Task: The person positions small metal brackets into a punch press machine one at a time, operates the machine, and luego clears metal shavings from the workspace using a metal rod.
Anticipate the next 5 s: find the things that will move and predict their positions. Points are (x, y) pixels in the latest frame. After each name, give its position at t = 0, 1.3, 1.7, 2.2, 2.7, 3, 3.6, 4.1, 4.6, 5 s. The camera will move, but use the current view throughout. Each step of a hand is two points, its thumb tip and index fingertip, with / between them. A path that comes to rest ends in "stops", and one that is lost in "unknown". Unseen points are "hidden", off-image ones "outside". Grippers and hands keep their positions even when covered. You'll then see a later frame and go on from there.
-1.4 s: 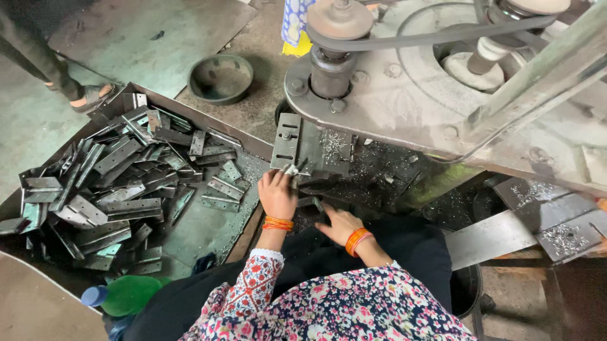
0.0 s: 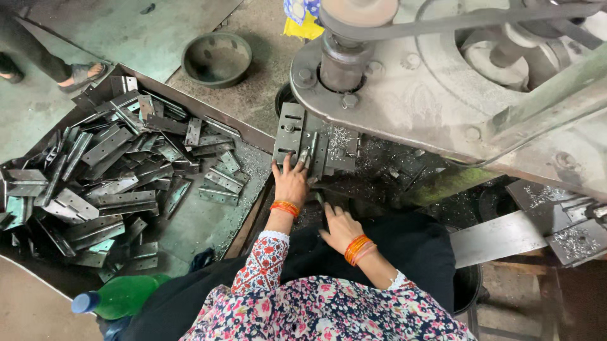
small steel hinge bracket: (306, 154) (311, 139) (314, 138) (316, 138) (315, 131) (318, 131) (316, 126) (317, 126) hidden hidden
bent metal lever with black grip: (320, 199) (321, 211) (318, 197) (322, 212) (322, 214) (321, 206) (324, 208) (322, 214) (328, 209) (315, 201)
left hand: (311, 181)/(305, 169) (307, 163)/(307, 155) (307, 163)/(305, 156) (309, 165)/(307, 156) (312, 152)/(312, 145) (311, 151)/(311, 140) (311, 145)/(311, 138) (314, 146)/(312, 140) (283, 171)/(280, 156) (232, 200)/(226, 188)
right hand: (321, 233)/(328, 202) (322, 246)/(327, 216) (322, 229)/(326, 201) (325, 251)/(322, 222) (324, 250)/(320, 227) (324, 247)/(322, 223) (326, 244)/(326, 228) (326, 252)/(324, 237) (332, 240)/(332, 221) (324, 228)/(326, 212)

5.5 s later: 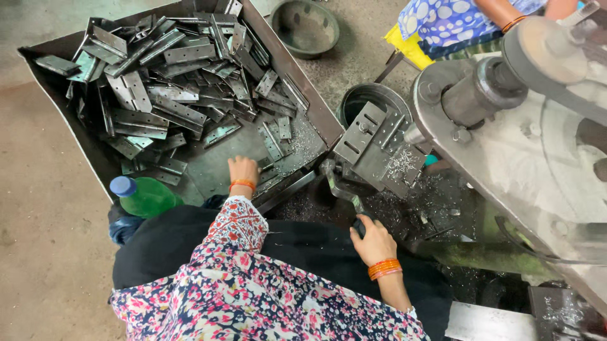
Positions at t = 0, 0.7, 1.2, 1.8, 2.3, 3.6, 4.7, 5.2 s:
small steel hinge bracket: (262, 167) (262, 161) (359, 157) (374, 156) (376, 153) (384, 141) (393, 126) (386, 127)
bent metal lever with black grip: (356, 202) (357, 204) (358, 200) (360, 203) (357, 202) (357, 207) (352, 215) (353, 209)
left hand: (257, 168)/(252, 166) (252, 164)/(253, 145) (349, 152)/(344, 132) (351, 189)/(357, 172) (357, 168)/(360, 164) (368, 166)/(368, 159) (377, 147)/(376, 140) (371, 154)/(371, 144)
right hand: (351, 229)/(359, 216) (351, 232)/(359, 217) (349, 228)/(357, 213) (347, 230)/(358, 213) (347, 234)/(357, 216) (348, 240)/(356, 225) (340, 250)/(345, 236) (345, 242)/(353, 226)

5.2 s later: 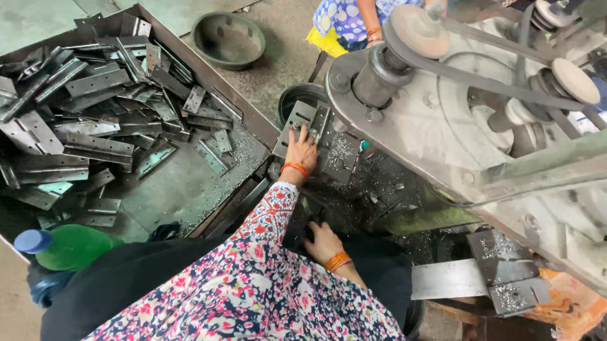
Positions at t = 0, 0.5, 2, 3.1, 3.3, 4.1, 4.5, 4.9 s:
small steel hinge bracket: (319, 124) (306, 161) (310, 152) (314, 140) (316, 136) (318, 125) (320, 124) (324, 117)
left hand: (313, 152)/(312, 142) (297, 189)/(298, 178) (300, 177)/(305, 162) (309, 161)/(309, 154) (308, 161)/(309, 151) (311, 155)/(311, 148) (314, 150)/(313, 144) (316, 145)/(314, 137)
right hand: (305, 240)/(309, 223) (301, 239)/(307, 225) (315, 198)/(319, 182) (301, 247)/(304, 224) (300, 252)/(302, 230) (298, 248)/(300, 228) (303, 238)/(307, 221) (304, 239)/(307, 219)

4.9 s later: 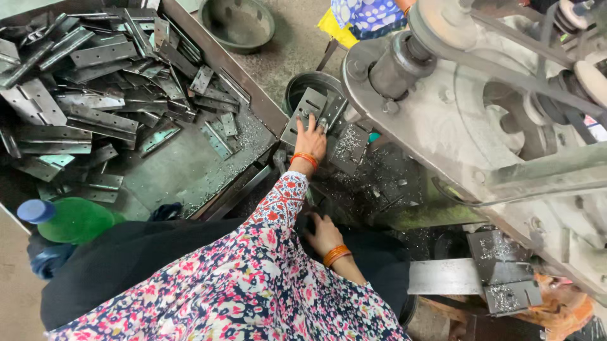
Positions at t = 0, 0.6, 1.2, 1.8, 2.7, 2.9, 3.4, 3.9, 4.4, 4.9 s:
small steel hinge bracket: (216, 140) (216, 140) (216, 140) (192, 170) (197, 157) (245, 147) (321, 150) (317, 146) (319, 140) (321, 131)
bent metal lever with black grip: (310, 198) (308, 212) (305, 195) (307, 196) (308, 195) (307, 194) (308, 195) (308, 195) (301, 213) (307, 200)
left hand: (323, 140)/(321, 132) (322, 142)/(323, 130) (228, 169)/(227, 158) (195, 170)/(185, 174) (198, 160)/(181, 145) (238, 148)/(224, 127) (310, 162)/(314, 147) (303, 173)/(306, 159) (307, 165)/(308, 158) (312, 158)/(311, 151)
right hand: (306, 234)/(309, 214) (300, 244)/(303, 229) (303, 222)/(308, 207) (305, 226)/(311, 211) (304, 226)/(309, 209) (301, 225)/(308, 209) (302, 226)/(309, 209) (302, 223)/(310, 204) (295, 247)/(299, 230) (305, 231)/(311, 215)

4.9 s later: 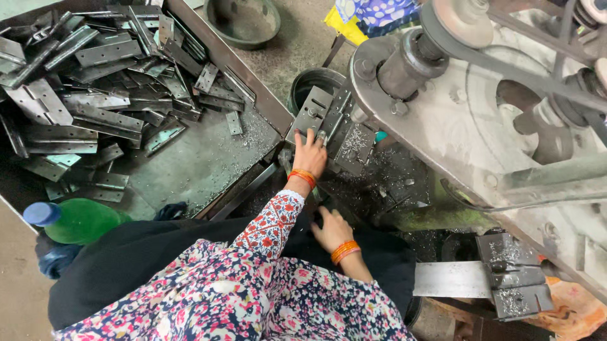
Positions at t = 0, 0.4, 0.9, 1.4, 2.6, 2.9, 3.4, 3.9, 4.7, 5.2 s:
small steel hinge bracket: (331, 125) (331, 122) (337, 115) (336, 114) (318, 153) (318, 164) (348, 166) (324, 142) (327, 136) (329, 136)
bent metal lever with black grip: (316, 195) (313, 204) (312, 209) (315, 195) (310, 202) (314, 198) (316, 195) (316, 195) (317, 196) (313, 206)
left hand: (322, 153)/(320, 145) (323, 151)/(322, 141) (330, 146)/(328, 141) (327, 140)/(326, 132) (305, 179)/(307, 169) (312, 179)/(314, 167) (320, 159)/(321, 150) (319, 175)/(317, 158) (318, 161)/(318, 155) (319, 162)/(319, 156)
right hand: (313, 226)/(319, 211) (305, 239)/(311, 222) (302, 243)/(305, 229) (314, 223)/(320, 209) (305, 231)/(311, 217) (308, 225)/(322, 197) (360, 177)/(366, 170) (323, 180)/(327, 158) (313, 226)/(319, 206) (305, 241)/(308, 226)

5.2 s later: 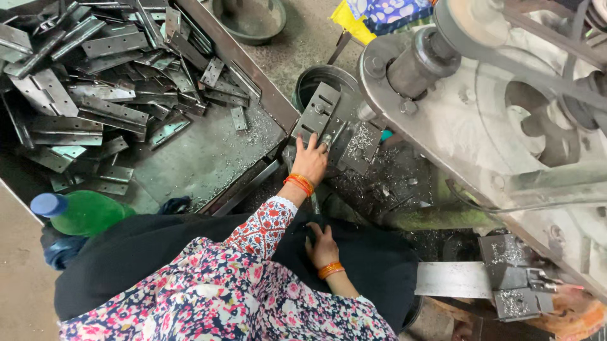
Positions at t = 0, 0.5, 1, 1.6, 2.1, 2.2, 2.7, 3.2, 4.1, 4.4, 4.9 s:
small steel hinge bracket: (332, 134) (334, 126) (335, 122) (337, 113) (339, 107) (344, 105) hidden hidden hidden hidden hidden
small steel hinge bracket: (239, 118) (239, 118) (239, 118) (239, 118) (239, 118) (239, 118) (239, 118) (232, 120) (204, 148) (202, 153) (246, 139)
bent metal lever with black grip: (315, 204) (319, 196) (318, 195) (314, 202) (318, 191) (316, 203) (320, 199) (313, 185) stops
left hand: (322, 160)/(322, 154) (327, 150)/(324, 144) (327, 145)/(324, 139) (330, 144)/(327, 140) (332, 135)/(330, 129) (334, 133)/(332, 127) (303, 144)/(303, 126) (238, 136)/(228, 122) (197, 165)/(193, 155) (193, 171)/(186, 151) (240, 145)/(249, 124)
right hand: (307, 238)/(310, 223) (314, 229)/(322, 213) (313, 228)/(318, 211) (306, 235)/(309, 222) (316, 225)/(321, 209) (306, 236)/(312, 218) (313, 235)/(318, 216) (313, 213)/(317, 198) stops

